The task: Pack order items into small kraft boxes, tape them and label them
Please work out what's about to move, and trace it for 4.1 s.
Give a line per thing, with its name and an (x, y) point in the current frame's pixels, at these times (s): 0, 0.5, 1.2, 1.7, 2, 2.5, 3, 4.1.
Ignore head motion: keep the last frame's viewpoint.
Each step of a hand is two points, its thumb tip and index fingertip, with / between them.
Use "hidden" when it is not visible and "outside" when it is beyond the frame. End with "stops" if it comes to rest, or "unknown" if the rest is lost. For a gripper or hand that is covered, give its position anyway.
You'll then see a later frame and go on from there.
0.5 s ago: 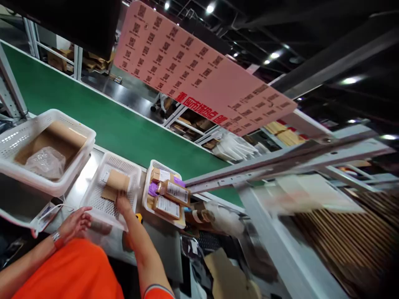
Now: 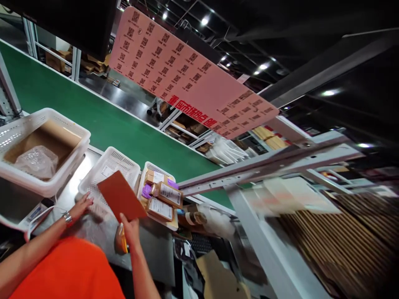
small folding kraft box: (122, 198) (99, 229) (101, 228) (98, 228) (97, 227) (96, 229) (93, 234) (94, 233)
yellow tape dispenser: (122, 239) (122, 239) (122, 239) (122, 239) (122, 239) (122, 239) (122, 239) (107, 229)
left hand: (95, 201)/(96, 197) (92, 213)/(89, 211) (88, 237)/(91, 214) (87, 232)/(89, 211) (89, 232)/(86, 210) (93, 233)/(91, 219) (90, 217)/(91, 211) (93, 208)/(92, 217)
right hand: (121, 213)/(119, 212) (104, 234)/(104, 230) (114, 224)/(110, 220) unknown

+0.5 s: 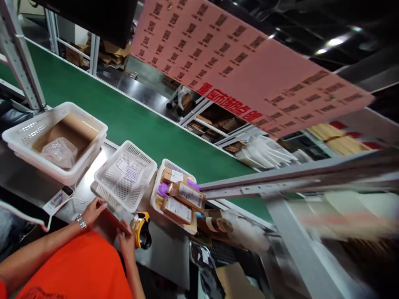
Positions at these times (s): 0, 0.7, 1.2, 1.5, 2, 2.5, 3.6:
yellow tape dispenser: (142, 229) (142, 229) (142, 229) (142, 229) (142, 229) (142, 229) (122, 222)
left hand: (107, 205)/(105, 203) (103, 226)/(106, 205) (102, 222)/(104, 202) (104, 222)/(101, 201) (108, 223)/(106, 210) (105, 208)/(107, 202) (108, 200)/(108, 208)
right hand: (119, 226)/(119, 222) (129, 218)/(125, 214) unknown

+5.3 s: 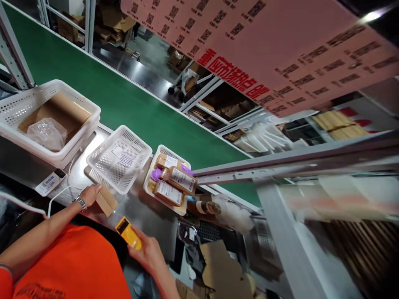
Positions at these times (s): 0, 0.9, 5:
yellow tape dispenser: (128, 234) (139, 214) (139, 214)
left hand: (99, 185)/(100, 191) (98, 194)/(96, 196) (100, 194)/(100, 187)

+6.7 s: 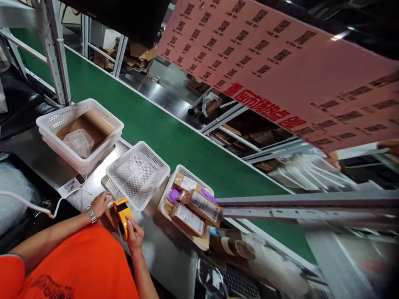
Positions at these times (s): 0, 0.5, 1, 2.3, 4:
yellow tape dispenser: (122, 218) (119, 217) (123, 226) (132, 238) (148, 235)
right hand: (129, 221)/(124, 218) (119, 226)/(119, 218) (119, 236)/(121, 226) (134, 248)/(131, 238) (139, 178)/(142, 175)

